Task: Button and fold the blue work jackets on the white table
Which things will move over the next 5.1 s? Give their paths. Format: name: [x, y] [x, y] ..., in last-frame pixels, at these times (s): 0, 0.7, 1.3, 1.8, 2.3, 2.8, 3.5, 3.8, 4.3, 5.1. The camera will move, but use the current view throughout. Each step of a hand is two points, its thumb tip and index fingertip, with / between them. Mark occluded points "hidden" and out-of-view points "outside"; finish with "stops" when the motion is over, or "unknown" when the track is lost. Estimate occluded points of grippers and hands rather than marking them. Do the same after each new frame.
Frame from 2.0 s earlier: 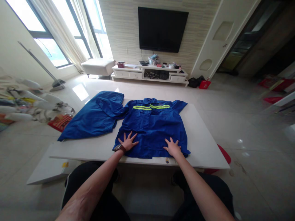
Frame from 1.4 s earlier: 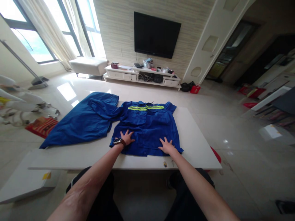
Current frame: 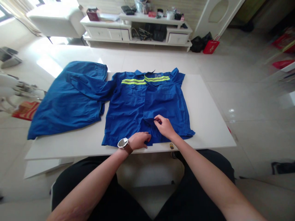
left hand: [146, 146]/[148, 143] [146, 128]/[150, 128] [149, 124]/[148, 126] [149, 122]/[147, 121] [150, 124]/[148, 122] [148, 124]/[147, 123] [146, 129]/[152, 123] [147, 126]/[149, 124] [146, 124]/[147, 124] [149, 124]/[149, 124]
right hand: [154, 121]/[153, 121] [152, 121]/[152, 123] [152, 122]/[151, 124] [152, 123]/[151, 125] [152, 122]/[152, 124] [152, 119]/[152, 125] [150, 125]/[151, 125] [150, 124]/[151, 124] [149, 125]/[151, 124] [151, 124]/[151, 124]

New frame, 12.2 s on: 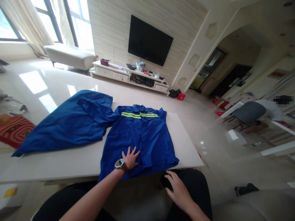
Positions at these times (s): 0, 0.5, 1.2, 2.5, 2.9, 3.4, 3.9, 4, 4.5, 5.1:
left hand: [137, 163]/[141, 150] [138, 166]/[141, 151] [138, 170]/[140, 152] [137, 159]/[139, 153] [141, 158]/[142, 156] [141, 160]/[142, 161] [143, 157]/[144, 156] [144, 157]/[144, 156] [143, 156]/[145, 156] [144, 153]/[145, 153]
right hand: [167, 187]/[162, 178] [161, 167]/[160, 171] [162, 164]/[159, 163] [147, 157]/[140, 155] [150, 154]/[149, 156] [150, 154]/[147, 154] [147, 156]/[145, 157] [148, 155]/[145, 157] [146, 154]/[145, 155] [146, 151]/[146, 153]

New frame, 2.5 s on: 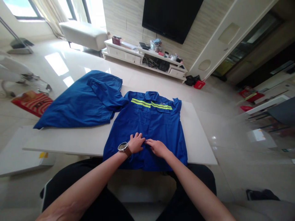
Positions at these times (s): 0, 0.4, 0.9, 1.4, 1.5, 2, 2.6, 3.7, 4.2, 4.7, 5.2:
blue work jacket with yellow reflective stripes: [148, 128] [150, 126] [151, 125] [151, 125] [151, 125] [151, 124] stops
left hand: [142, 148]/[145, 142] [146, 147]/[148, 145] [146, 149]/[147, 150] [149, 146]/[150, 146] [149, 146]/[150, 146] [149, 145]/[151, 145] [150, 143]/[151, 143] [153, 142]/[150, 140] [152, 141]/[149, 139] [149, 144]/[150, 143] [153, 139]/[151, 143]
right hand: [152, 147]/[145, 144] [156, 145]/[155, 146] [157, 144]/[153, 144] [153, 146]/[151, 147] [154, 145]/[151, 147] [152, 144]/[151, 145] [152, 141]/[152, 143] [152, 143]/[152, 144] [153, 142]/[152, 144] stops

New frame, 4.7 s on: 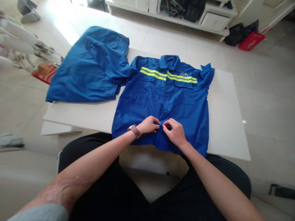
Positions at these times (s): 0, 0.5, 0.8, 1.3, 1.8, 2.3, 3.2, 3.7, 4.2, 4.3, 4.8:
left hand: [159, 127]/[160, 126] [164, 123]/[162, 127] [164, 123]/[161, 126] [164, 122]/[161, 126] [162, 127]/[163, 125] [165, 126]/[162, 125] [151, 142]/[152, 139] [141, 156]/[142, 154] [158, 126]/[160, 123] [158, 127]/[160, 126] [165, 128]/[165, 126]
right hand: [164, 125]/[164, 128] [164, 125]/[164, 126] [165, 125]/[164, 127] [164, 122]/[166, 124] [165, 122]/[166, 124] [164, 122]/[167, 121] [168, 127]/[167, 119] [171, 126]/[171, 120] [174, 129]/[173, 128] [173, 129]/[172, 130] [169, 124]/[163, 119]

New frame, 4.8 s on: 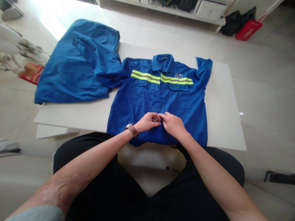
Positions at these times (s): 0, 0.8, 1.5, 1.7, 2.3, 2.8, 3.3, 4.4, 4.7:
left hand: [160, 124]/[161, 122] [158, 120]/[159, 121] [157, 119]/[160, 119] [157, 120]/[159, 119] [159, 117]/[158, 116] stops
right hand: [164, 120]/[158, 115] [167, 119]/[164, 119] [162, 118]/[159, 116] [161, 118]/[160, 115] [162, 120]/[158, 115] [162, 119]/[158, 113] [162, 118]/[157, 115] [161, 117]/[160, 116] [161, 116]/[161, 118]

